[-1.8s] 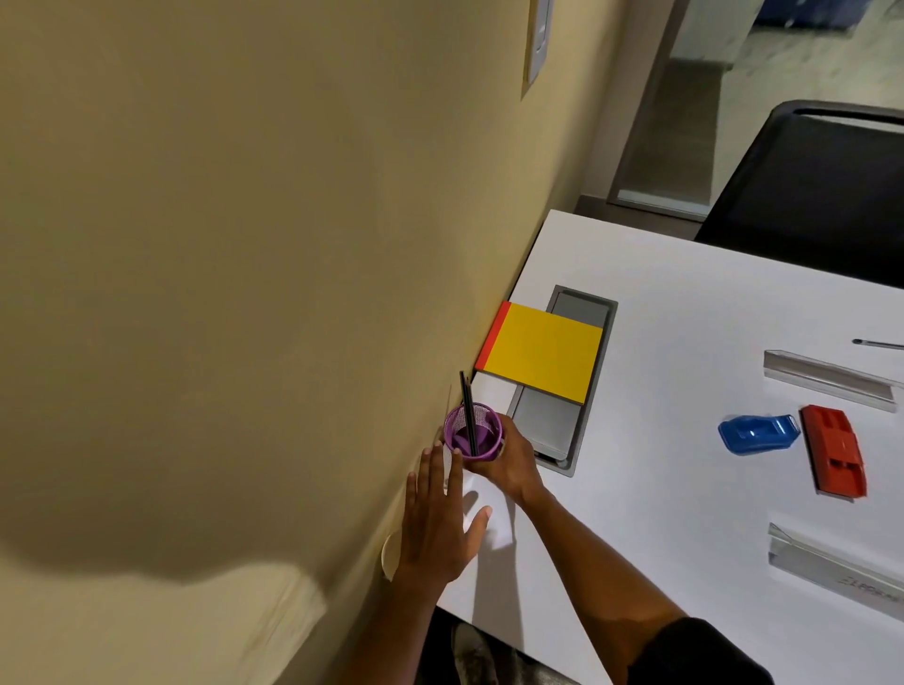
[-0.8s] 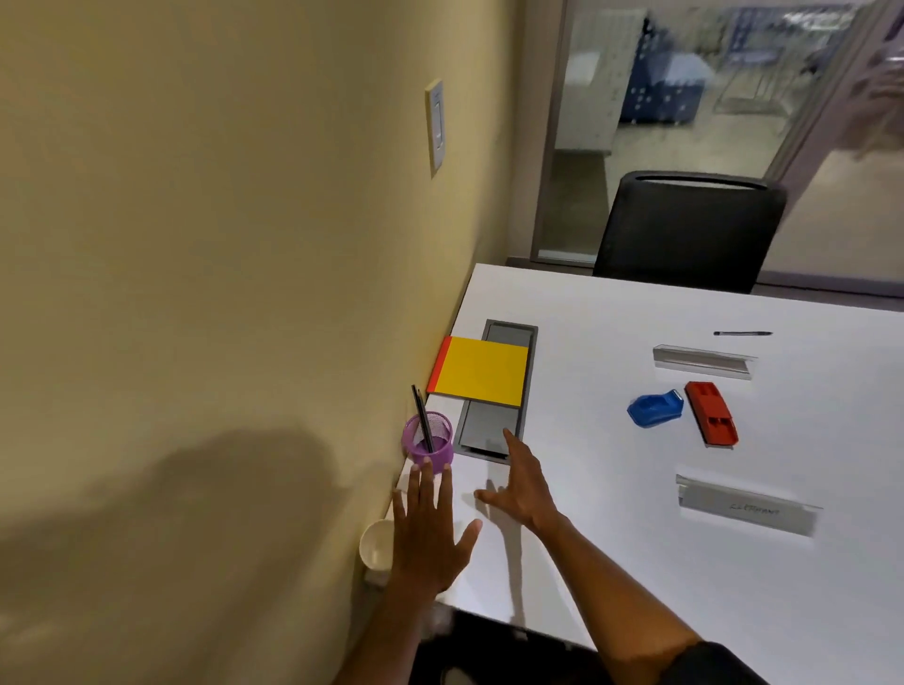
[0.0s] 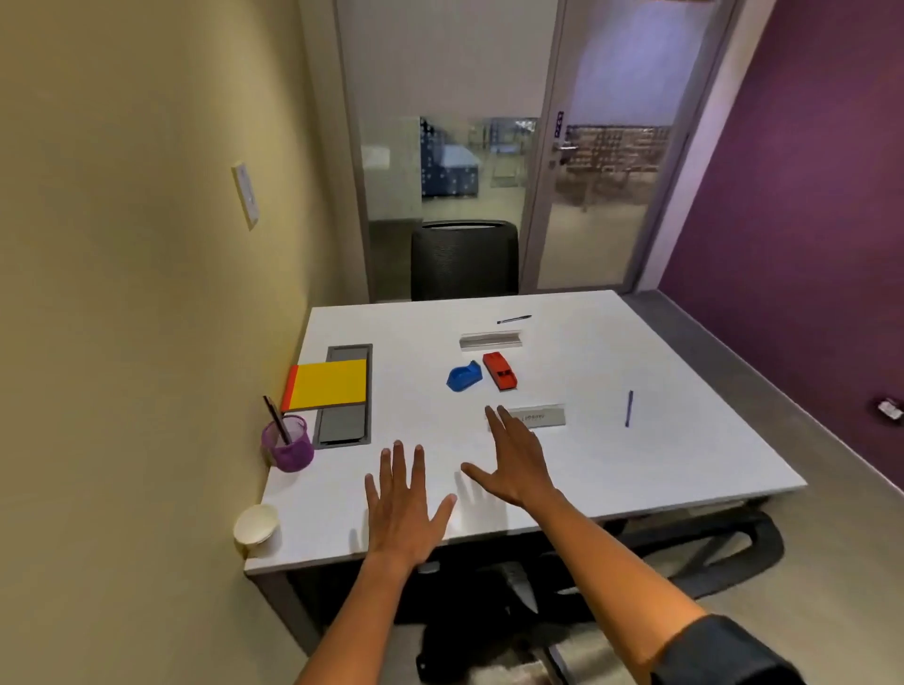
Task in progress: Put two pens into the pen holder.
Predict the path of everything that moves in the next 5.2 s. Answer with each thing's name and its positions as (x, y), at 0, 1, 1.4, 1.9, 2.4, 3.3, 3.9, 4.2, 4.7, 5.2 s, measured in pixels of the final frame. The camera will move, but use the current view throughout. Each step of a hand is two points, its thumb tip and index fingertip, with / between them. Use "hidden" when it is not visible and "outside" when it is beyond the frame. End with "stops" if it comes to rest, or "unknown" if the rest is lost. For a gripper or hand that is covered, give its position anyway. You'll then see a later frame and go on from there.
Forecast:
left hand: (453, 492)/(415, 442) (765, 459)/(720, 420) (767, 442)/(723, 413) (762, 397)/(724, 376) (765, 376)/(726, 361) (712, 327)/(680, 323) (637, 327)/(611, 330) (606, 320)/(583, 325) (571, 316)/(549, 323) (557, 321)/(536, 328)
right hand: (460, 461)/(490, 405) (825, 463)/(854, 426) (845, 474)/(868, 442) (815, 410)/(831, 384) (799, 375)/(801, 350) (723, 324)/(709, 304) (639, 314)/(619, 297) (601, 312)/(581, 298) (550, 311)/(533, 303) (524, 309)/(521, 312)

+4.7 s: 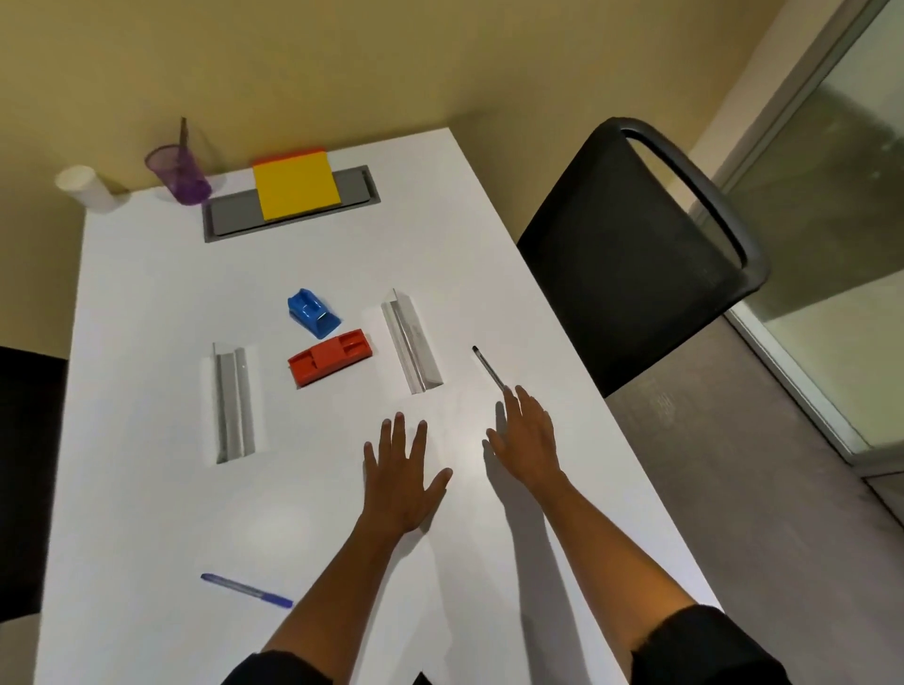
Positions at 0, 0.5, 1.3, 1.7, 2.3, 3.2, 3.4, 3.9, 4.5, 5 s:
black ballpoint pen: (492, 371) (487, 364) (432, 434) (347, 552) outside outside outside outside outside outside
blue ballpoint pen: (247, 590) (247, 590) (247, 590) (247, 590) (247, 590) (248, 586) (247, 581) (208, 605) outside outside
left hand: (448, 465)/(419, 418) (450, 440)/(421, 400) (346, 452)/(395, 469) (304, 526)/(365, 547) outside outside outside outside outside outside
right hand: (490, 428)/(509, 390) (504, 381)/(498, 379) (465, 438)/(455, 429) (380, 508)/(354, 525) outside (246, 636)/(257, 608) (237, 620)/(247, 608) (200, 641)/(204, 637) outside outside

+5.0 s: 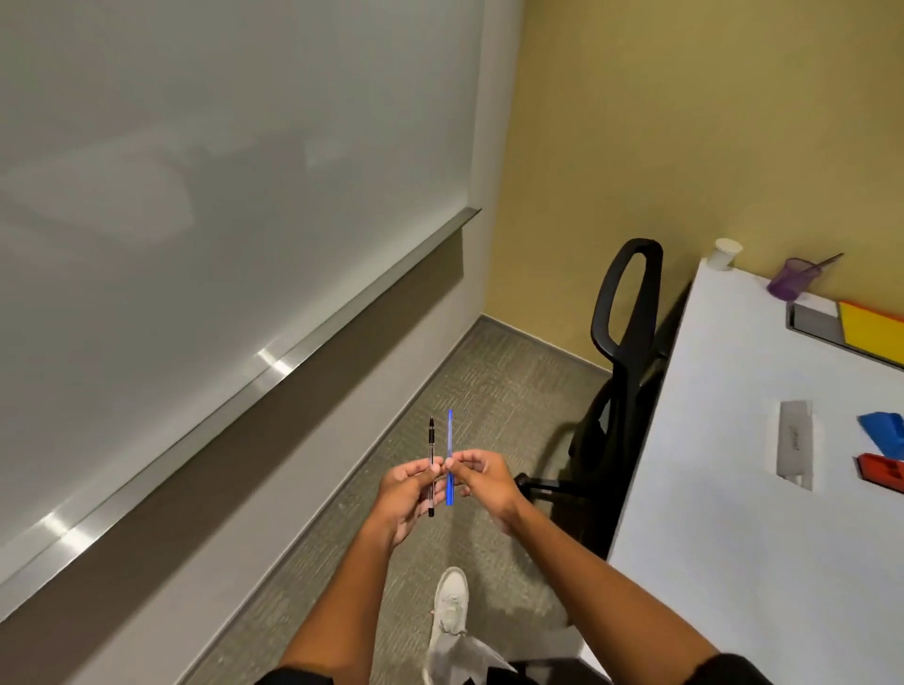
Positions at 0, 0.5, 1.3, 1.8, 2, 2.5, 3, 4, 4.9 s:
black ballpoint pen: (431, 468) (421, 321) (513, 204) (595, 192) (627, 191) (693, 199) (735, 200) (834, 238) (821, 234)
blue ballpoint pen: (449, 458) (436, 326) (537, 218) (607, 209) (635, 210) (690, 228) (732, 230) (824, 271) (812, 269)
left hand: (440, 472)/(446, 465) (429, 328)/(432, 327) (520, 213)/(522, 212) (597, 203)/(602, 204) (629, 202)/(633, 206) (690, 215)/(692, 221) (729, 224)/(732, 228) (790, 253)/(814, 245) (777, 247)/(807, 240)
right hand: (446, 465)/(446, 465) (438, 321)/(440, 308) (534, 205)/(535, 203) (606, 191)/(603, 198) (636, 192)/(632, 198) (694, 210)/(691, 214) (738, 213)/(733, 216) (819, 254)/(815, 259) (814, 245)/(851, 256)

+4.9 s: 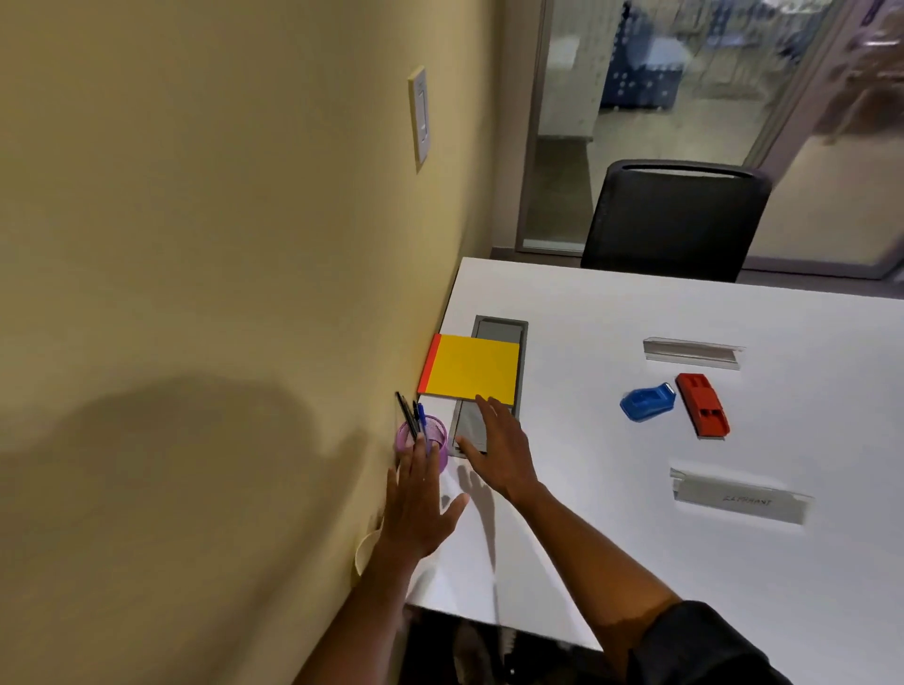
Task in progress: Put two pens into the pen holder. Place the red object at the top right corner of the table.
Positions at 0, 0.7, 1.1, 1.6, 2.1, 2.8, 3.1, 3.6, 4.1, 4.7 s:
left hand: (467, 494)/(433, 442) (594, 665)/(555, 561) outside/(828, 621) outside outside outside outside outside outside outside
right hand: (457, 437)/(479, 396) (604, 611)/(652, 535) outside outside outside outside outside outside outside outside/(870, 365)

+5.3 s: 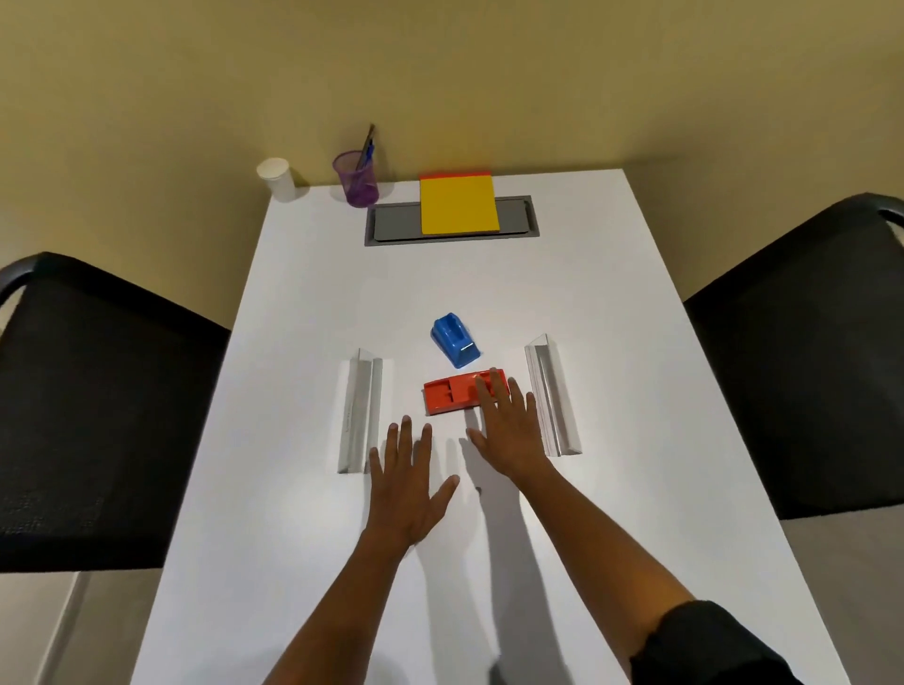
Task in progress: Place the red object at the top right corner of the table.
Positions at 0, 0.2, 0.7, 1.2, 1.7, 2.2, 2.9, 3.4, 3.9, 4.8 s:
red rectangular plastic object: (463, 391) (463, 391) (470, 434) (518, 534) outside outside outside outside outside outside
left hand: (456, 472)/(425, 420) (454, 459)/(422, 412) (461, 478)/(428, 427) (503, 654)/(446, 535) outside outside outside outside outside outside/(877, 105)
right hand: (463, 427)/(480, 376) (463, 415)/(474, 370) (472, 457)/(486, 419) (521, 570)/(541, 528) outside outside outside outside outside outside

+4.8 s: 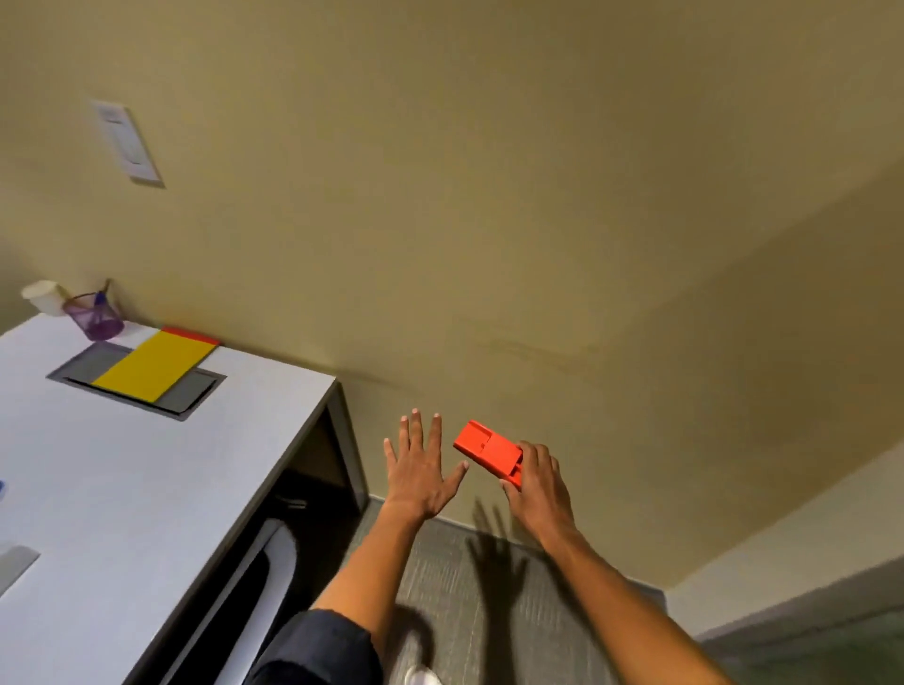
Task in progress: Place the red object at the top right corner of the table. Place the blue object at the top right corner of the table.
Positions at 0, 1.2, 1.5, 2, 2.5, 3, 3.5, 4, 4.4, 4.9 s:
red rectangular plastic object: (493, 453) (277, 366) (254, 357) (239, 350) (238, 356) (241, 357) (235, 350) stops
left hand: (465, 458)/(432, 412) (247, 391)/(199, 390) (223, 390)/(176, 387) (210, 383)/(166, 380) (195, 389)/(153, 390) (193, 389)/(149, 392) (187, 398)/(141, 400) (182, 402)/(134, 405) (173, 398)/(125, 402) (94, 419)/(30, 432)
right hand: (502, 483)/(521, 443) (291, 375)/(293, 353) (263, 369)/(270, 350) (244, 363)/(257, 345) (240, 366)/(258, 349) (245, 368)/(262, 348) (241, 375)/(226, 364) (244, 369)/(235, 360) (226, 369)/(210, 364) (95, 405)/(81, 382)

